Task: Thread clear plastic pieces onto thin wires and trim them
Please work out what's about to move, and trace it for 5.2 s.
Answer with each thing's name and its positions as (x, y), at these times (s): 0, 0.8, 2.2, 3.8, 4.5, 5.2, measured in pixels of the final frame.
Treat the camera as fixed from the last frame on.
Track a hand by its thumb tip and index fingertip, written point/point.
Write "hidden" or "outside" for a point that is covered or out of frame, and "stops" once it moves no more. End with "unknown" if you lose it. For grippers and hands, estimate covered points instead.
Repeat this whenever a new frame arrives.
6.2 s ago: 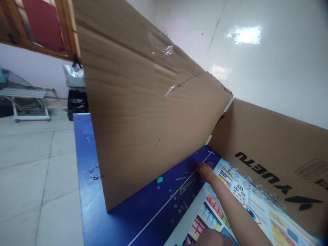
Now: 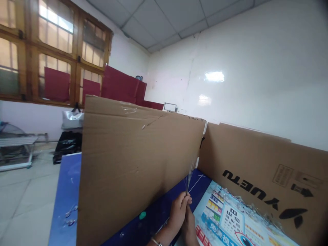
bundle of thin silver wires: (190, 179) (190, 179) hidden (168, 198) stops
wire ring with clear plastic pieces: (71, 215) (71, 215) (71, 215) (77, 211) (62, 227) outside
right hand: (182, 209)/(180, 202) (182, 205)/(179, 199) outside unknown

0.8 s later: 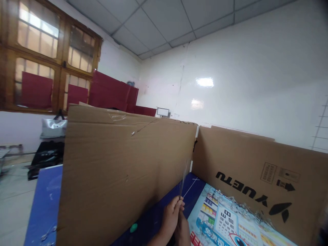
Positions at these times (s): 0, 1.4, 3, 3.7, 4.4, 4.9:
bundle of thin silver wires: (183, 183) hidden (161, 206) stops
wire ring with clear plastic pieces: (49, 236) (49, 236) (56, 231) outside outside outside
right hand: (175, 211)/(172, 205) outside unknown

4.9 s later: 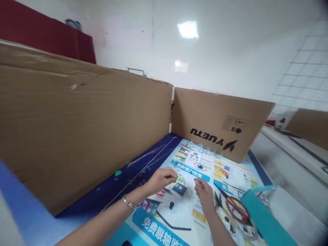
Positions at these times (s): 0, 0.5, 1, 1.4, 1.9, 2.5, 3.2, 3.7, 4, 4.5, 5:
wire ring with clear plastic pieces: (182, 183) (190, 181) (187, 180) stops
left hand: (177, 180)/(178, 181) (181, 182)/(184, 184) (177, 178)/(180, 178) (180, 178)/(180, 178) (180, 178)/(182, 175) (179, 178)/(182, 176) (179, 178)/(182, 176) (180, 183)/(183, 175) (181, 183)/(183, 175) (181, 184)/(183, 176) (181, 187)/(183, 181)
right hand: (197, 181)/(195, 181) (198, 180)/(196, 180) (198, 182)/(196, 181) (197, 184)/(195, 181) (196, 185)/(194, 182) (197, 185)/(194, 180) (197, 185)/(194, 179) (196, 185)/(194, 179) (196, 184)/(194, 179) (196, 186)/(193, 178) (194, 187)/(192, 182)

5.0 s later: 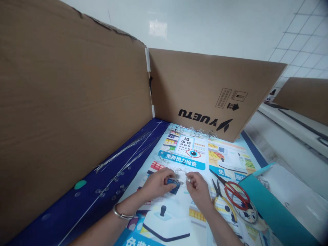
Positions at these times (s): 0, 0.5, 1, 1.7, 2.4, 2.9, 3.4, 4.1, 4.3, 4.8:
right hand: (189, 182)/(187, 176) (188, 189)/(185, 189) (189, 189)/(186, 189) (189, 187)/(186, 186) (194, 176)/(194, 174) (194, 176)/(193, 175) stops

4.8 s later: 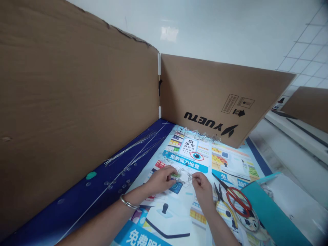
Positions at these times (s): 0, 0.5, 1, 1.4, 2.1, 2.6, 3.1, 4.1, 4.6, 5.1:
bundle of thin silver wires: (128, 149) (128, 149) (128, 149) (128, 149) (137, 143) (136, 144) (138, 142) hidden hidden (137, 144)
left hand: (174, 181)/(177, 175) (169, 166)/(171, 167) (132, 150)/(136, 151) (110, 170)/(112, 171) (136, 153)/(134, 149) (133, 150)/(132, 147) (133, 148)/(132, 146) unknown
right hand: (194, 178)/(193, 177) (196, 180)/(196, 178) (195, 181)/(195, 178) (195, 181)/(196, 177) (196, 181)/(195, 178) (196, 183)/(192, 181) (197, 186)/(193, 180) (195, 185)/(192, 180) (225, 174)/(221, 169) (211, 193)/(210, 190)

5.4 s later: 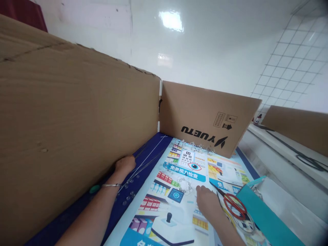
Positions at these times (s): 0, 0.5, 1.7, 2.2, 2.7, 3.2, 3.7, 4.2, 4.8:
bundle of thin silver wires: (137, 155) hidden hidden hidden (139, 154) (139, 153) (139, 154) (139, 145) (166, 135)
right hand: (204, 197)/(200, 194) (200, 192)/(200, 193) (201, 197)/(198, 193) (199, 196)/(198, 194) (200, 194)/(198, 194) stops

